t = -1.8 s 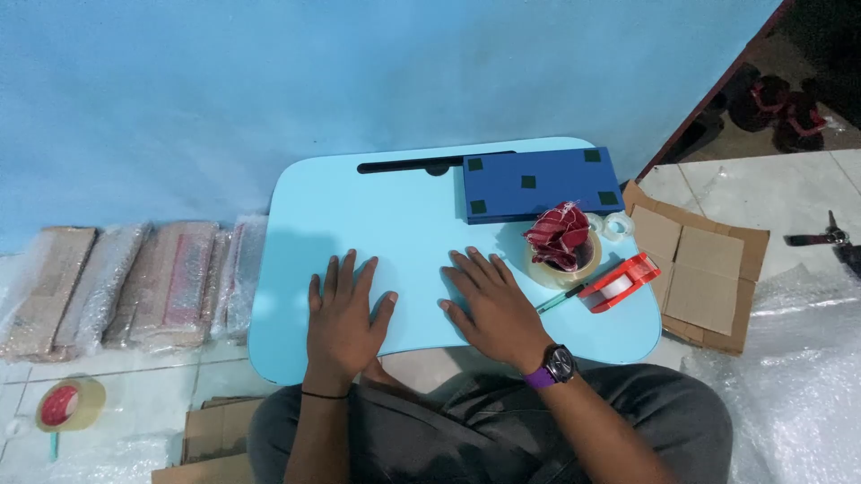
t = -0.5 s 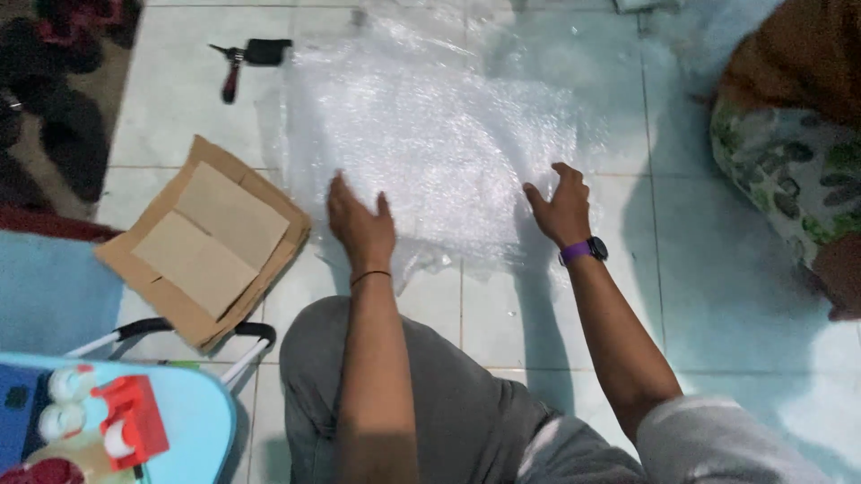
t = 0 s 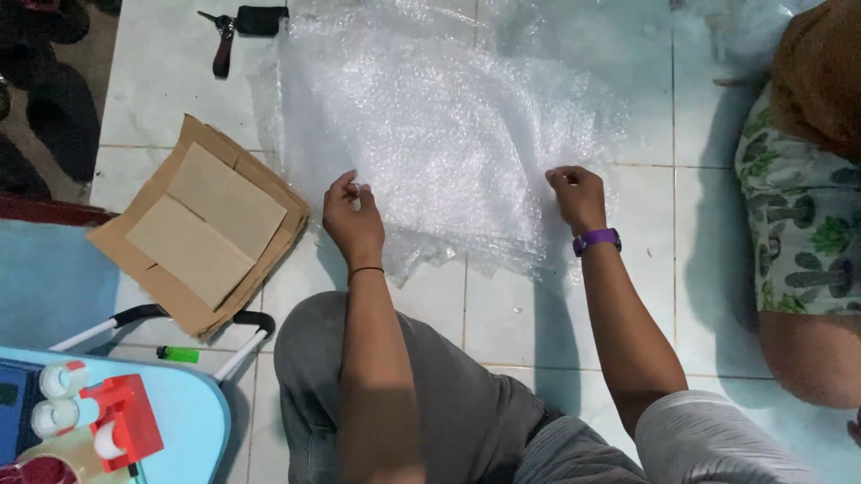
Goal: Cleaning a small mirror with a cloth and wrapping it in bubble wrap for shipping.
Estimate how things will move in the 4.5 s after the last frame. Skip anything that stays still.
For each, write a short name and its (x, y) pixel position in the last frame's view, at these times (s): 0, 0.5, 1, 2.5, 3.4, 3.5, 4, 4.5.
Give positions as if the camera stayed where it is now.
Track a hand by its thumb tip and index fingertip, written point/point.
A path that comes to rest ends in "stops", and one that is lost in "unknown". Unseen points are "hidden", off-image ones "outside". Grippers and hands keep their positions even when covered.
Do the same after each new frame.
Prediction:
clear bubble wrap sheet: (451, 141) (455, 142) (466, 145) (323, 272) outside outside outside outside
left hand: (365, 188)/(356, 174) (364, 182)/(369, 179) (418, 201)/(396, 175) (167, 305)/(111, 253) outside outside outside outside
right hand: (549, 174)/(556, 175) (568, 197)/(557, 199) (535, 245)/(515, 240) (431, 174)/(417, 166) outside outside outside outside

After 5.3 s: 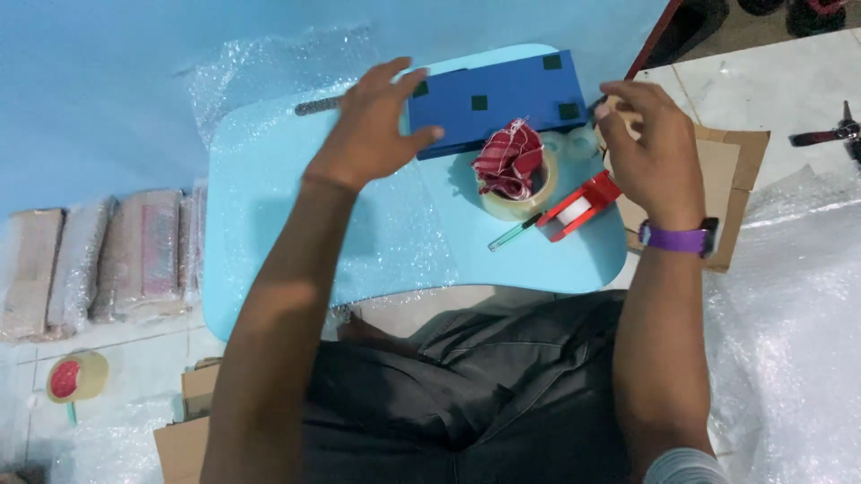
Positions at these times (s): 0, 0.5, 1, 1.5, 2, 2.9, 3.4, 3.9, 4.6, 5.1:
small rectangular mirror with blue back: (490, 102) (489, 107) (489, 103) (491, 104) (492, 103) (488, 106) (379, 45) (200, 174) (253, 213) (274, 221)
red and white checked cloth: (510, 161) (510, 161) (510, 161) (510, 161) (510, 156) (671, 133) (664, 163) (371, 231) (379, 206) (402, 192)
left hand: (433, 134)/(420, 73) (458, 158)/(485, 65) (457, 157)/(493, 57) (463, 160)/(489, 66) (466, 152)/(483, 52) (461, 156)/(483, 43) (385, 118)/outside (280, 257)/(233, 135) (309, 277)/(304, 242) (141, 267)/(184, 232)
right hand: (600, 111)/(603, 90) (618, 135)/(620, 119) (614, 133)/(617, 118) (586, 145)/(591, 108) (533, 183)/(523, 155) (766, 111)/(754, 114) (753, 132)/(741, 131) (335, 285)/(330, 151) (354, 281)/(310, 155) (386, 254)/(346, 155)

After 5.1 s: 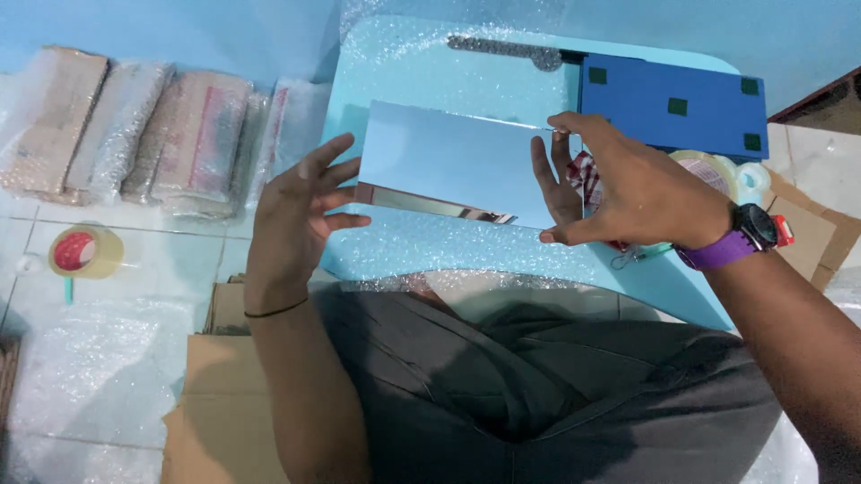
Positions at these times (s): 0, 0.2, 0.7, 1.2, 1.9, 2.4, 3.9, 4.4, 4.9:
small rectangular mirror with blue back: (464, 167) (458, 185) (463, 197) stops
red and white checked cloth: (587, 181) (568, 189) (558, 201) (557, 203) (705, 154) (594, 364) (599, 345) (558, 195) (507, 174)
left hand: (308, 166)/(341, 139) (337, 179)/(351, 169) (374, 201)/(371, 192) (371, 227)/(368, 209) (482, 256)/(464, 174) (565, 378)/(568, 368) (558, 349)/(561, 332) (402, 217)/(366, 169) (420, 252)/(369, 194)
right hand: (560, 243)/(558, 121) (547, 252)/(544, 136) (537, 254)/(531, 148) (534, 252)/(529, 148) (671, 122)/(715, 55) (639, 319)/(658, 277) (613, 346)/(624, 317) (575, 196)/(558, 176) (451, 229)/(481, 173)

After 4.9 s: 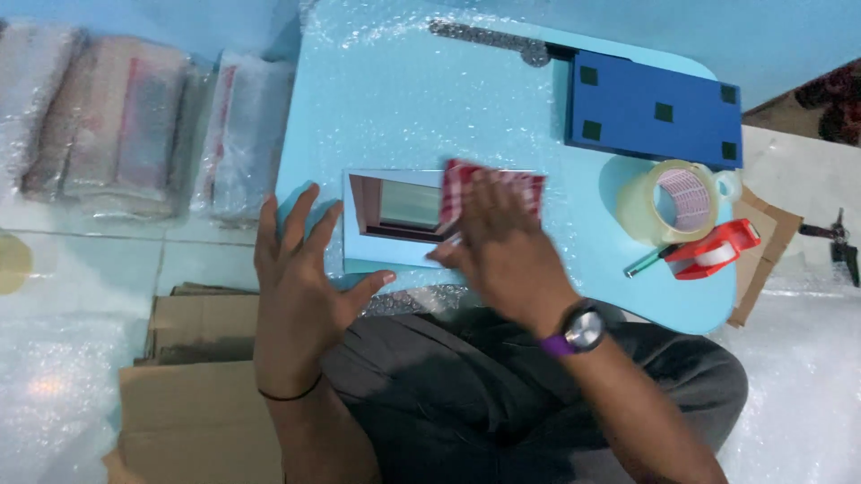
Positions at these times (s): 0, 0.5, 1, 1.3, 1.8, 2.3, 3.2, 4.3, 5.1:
red and white checked cloth: (492, 196) (463, 200) (399, 180) (491, 185) (410, 178) (395, 171) (408, 201) (489, 250) (557, 266)
left hand: (395, 278)/(338, 211) (393, 277)/(339, 209) (381, 270)/(342, 211) (394, 277)/(311, 205) (364, 278)/(296, 199) (365, 271)/(295, 197) (338, 272)/(296, 192) (346, 267)/(289, 181) (355, 275)/(294, 185)
right hand: (430, 253)/(462, 191) (404, 245)/(440, 186) (328, 224)/(376, 174) (432, 230)/(449, 204) (343, 217)/(371, 162) (343, 223)/(359, 165) (378, 239)/(373, 203) (452, 294)/(453, 261) (509, 287)/(518, 256)

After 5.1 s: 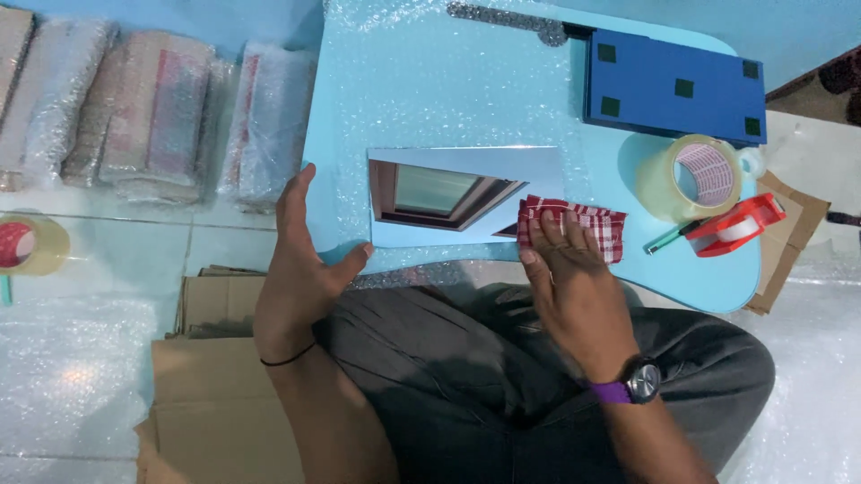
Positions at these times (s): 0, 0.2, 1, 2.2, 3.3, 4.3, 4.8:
red and white checked cloth: (570, 231) (516, 227) (440, 211) (561, 191) (412, 170) (557, 164) (432, 169)
left hand: (372, 246)/(310, 161) (370, 244)/(309, 160) (383, 244)/(314, 164) (369, 245)/(305, 162) (375, 243)/(292, 159) (378, 243)/(293, 159) (380, 245)/(300, 162)
right hand: (522, 254)/(531, 225) (446, 259)/(467, 228) (363, 244)/(390, 211) (503, 194)/(512, 184) (358, 208)/(366, 190) (512, 174)/(523, 153) (370, 202)/(380, 181)

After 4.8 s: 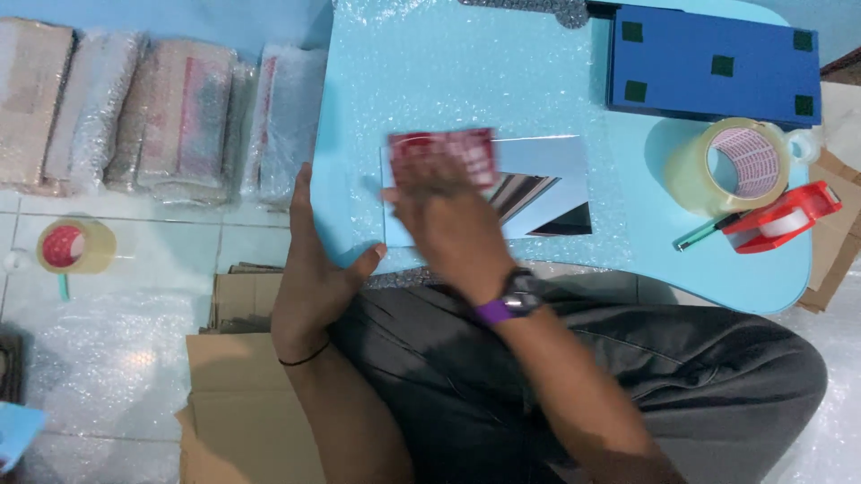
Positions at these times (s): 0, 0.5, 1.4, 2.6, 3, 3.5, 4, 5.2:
red and white checked cloth: (443, 160) (475, 158) (509, 138) (422, 173) (417, 171) (426, 220) (562, 218) (445, 176)
left hand: (387, 242)/(306, 158) (386, 246)/(301, 156) (386, 242)/(297, 161) (385, 246)/(293, 162) (373, 242)/(297, 161) (382, 248)/(296, 161) (378, 246)/(288, 158) (374, 248)/(286, 162)
right hand: (378, 197)/(390, 174) (394, 192)/(411, 169) (417, 164)/(442, 132) (356, 216)/(382, 172) (349, 213)/(376, 168) (370, 277)/(389, 233) (510, 244)/(525, 218) (401, 216)/(404, 183)

